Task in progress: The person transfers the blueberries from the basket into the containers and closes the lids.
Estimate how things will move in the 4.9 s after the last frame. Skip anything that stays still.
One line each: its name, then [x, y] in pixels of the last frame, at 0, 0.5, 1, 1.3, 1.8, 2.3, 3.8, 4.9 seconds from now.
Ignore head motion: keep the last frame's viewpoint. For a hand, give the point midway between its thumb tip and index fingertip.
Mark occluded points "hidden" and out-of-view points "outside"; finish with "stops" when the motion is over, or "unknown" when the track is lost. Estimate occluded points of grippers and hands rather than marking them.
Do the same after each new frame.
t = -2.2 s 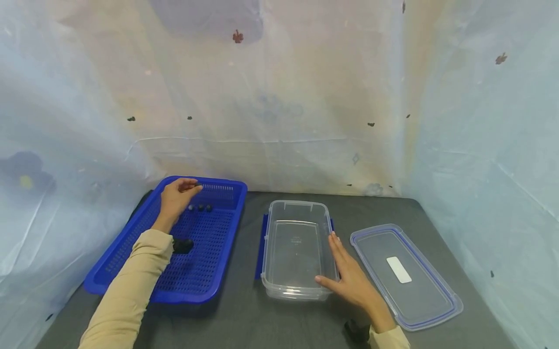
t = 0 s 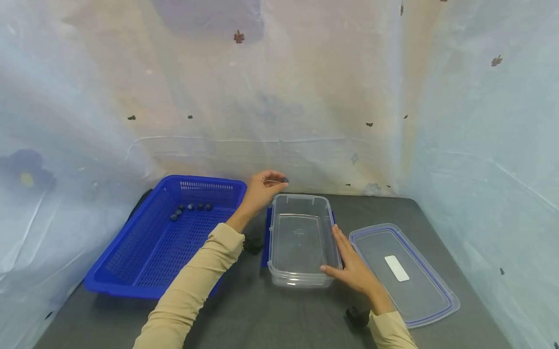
dark blueberry: [286, 180] [302, 181] [310, 186] [311, 190] [313, 198] [310, 208] [317, 219] [308, 215]
left hand: [283, 182] [298, 182] [306, 187] [308, 190] [310, 198] [306, 210] [308, 220] [315, 200]

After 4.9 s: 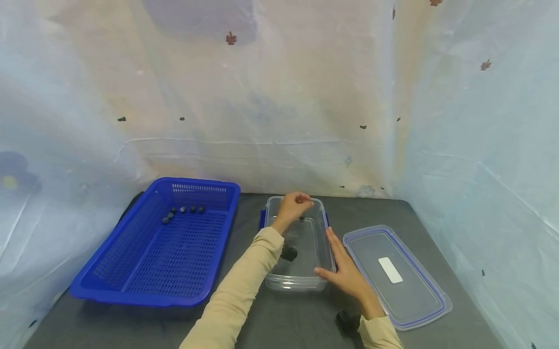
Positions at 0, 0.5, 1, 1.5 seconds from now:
left hand: [309, 203] [303, 201] [296, 194] [264, 183]

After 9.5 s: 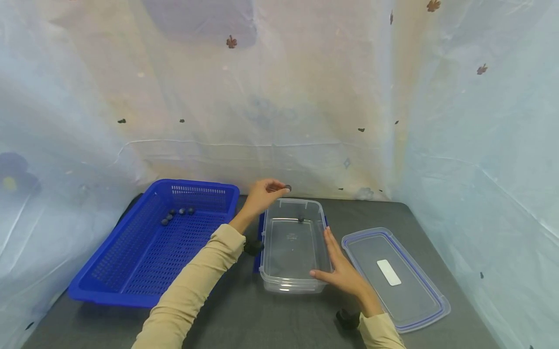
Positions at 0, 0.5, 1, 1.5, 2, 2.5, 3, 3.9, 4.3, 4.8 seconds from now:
dark blueberry: [288, 187] [299, 192] [305, 196] [304, 204] [299, 214] [298, 220] [297, 223] [296, 224] stops
left hand: [283, 190] [295, 194] [302, 198] [299, 205] [296, 215] [294, 222] [294, 225] [293, 227] [293, 223] [297, 213]

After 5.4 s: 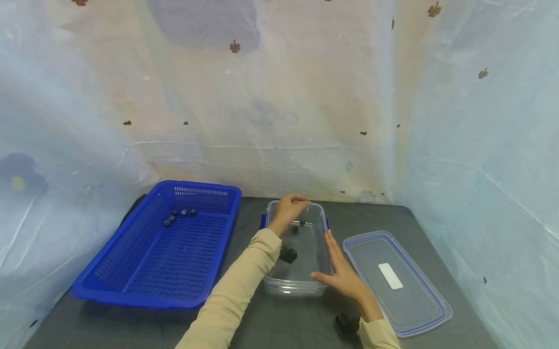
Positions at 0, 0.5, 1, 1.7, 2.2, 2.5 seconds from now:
left hand: [305, 202] [304, 197] [293, 194] [257, 183] [223, 177] [205, 177]

